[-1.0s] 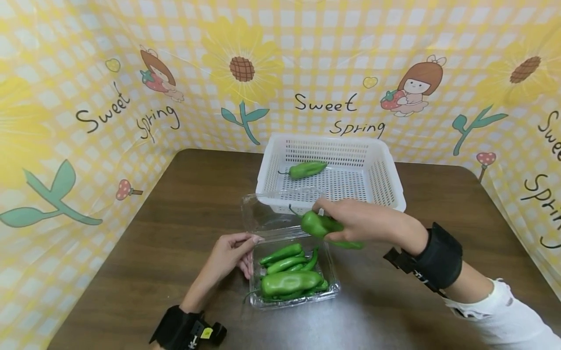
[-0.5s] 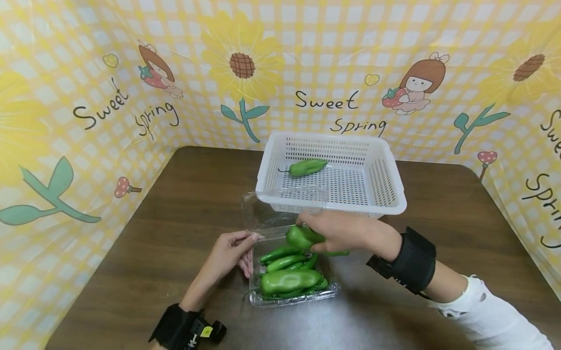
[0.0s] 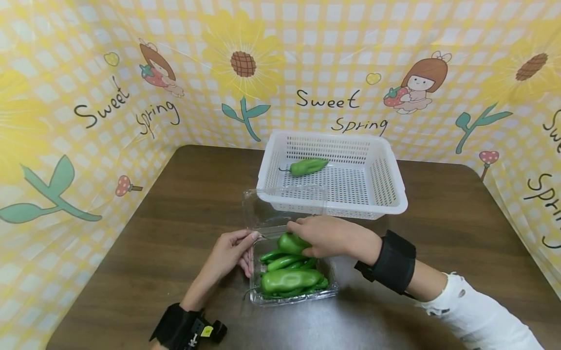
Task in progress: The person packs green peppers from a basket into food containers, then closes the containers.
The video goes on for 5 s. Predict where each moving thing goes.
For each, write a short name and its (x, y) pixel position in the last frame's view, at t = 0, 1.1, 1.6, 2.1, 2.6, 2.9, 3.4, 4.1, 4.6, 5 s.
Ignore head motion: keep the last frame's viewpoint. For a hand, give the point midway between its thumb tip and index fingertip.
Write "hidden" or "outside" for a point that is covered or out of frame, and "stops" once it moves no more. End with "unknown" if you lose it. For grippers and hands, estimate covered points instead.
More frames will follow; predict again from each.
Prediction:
right hand: (287, 244) (280, 244) (289, 242) (294, 218) (318, 174) (323, 156) (319, 152) (312, 155) (302, 158) (299, 159)

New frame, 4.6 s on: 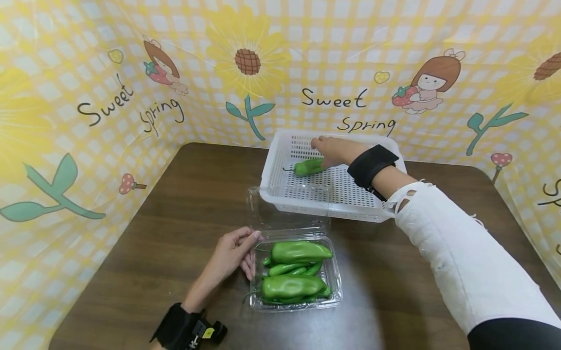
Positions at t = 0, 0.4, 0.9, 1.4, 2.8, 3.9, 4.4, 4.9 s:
green pepper with long stem: (311, 167) (311, 167) (308, 167) (308, 170) (321, 165) (355, 160) (373, 168) (380, 184)
right hand: (307, 158) (304, 159) (301, 164) (302, 171) (314, 171) (345, 168) (361, 175) (368, 192)

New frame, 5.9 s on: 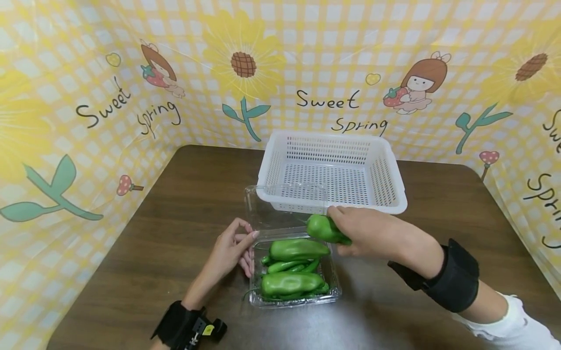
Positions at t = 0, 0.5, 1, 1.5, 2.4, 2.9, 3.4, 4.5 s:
green pepper with long stem: (332, 230) (310, 249) (295, 264) (294, 264) (292, 264) (298, 265) stops
right hand: (326, 238) (306, 252) (290, 264) (290, 261) (287, 264) (287, 249) (295, 229) (316, 189)

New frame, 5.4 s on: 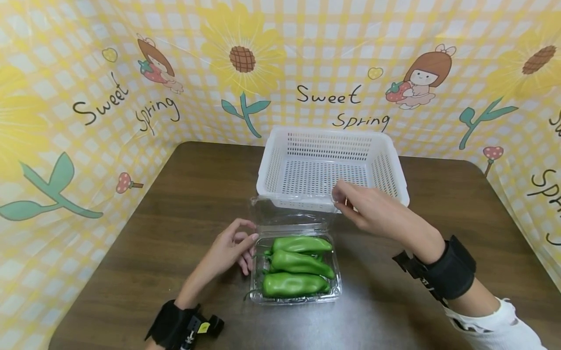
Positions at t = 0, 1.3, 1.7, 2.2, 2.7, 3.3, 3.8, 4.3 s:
large green pepper: (301, 244) (301, 244) (301, 244) (301, 244) (301, 244) (303, 241) (312, 243) hidden
left hand: (249, 231) (241, 247) (243, 265) (246, 272) (249, 273) (253, 268) (263, 268) unknown
right hand: (328, 203) (334, 262) (333, 278) (332, 279) (328, 289) (327, 293) (335, 298) unknown

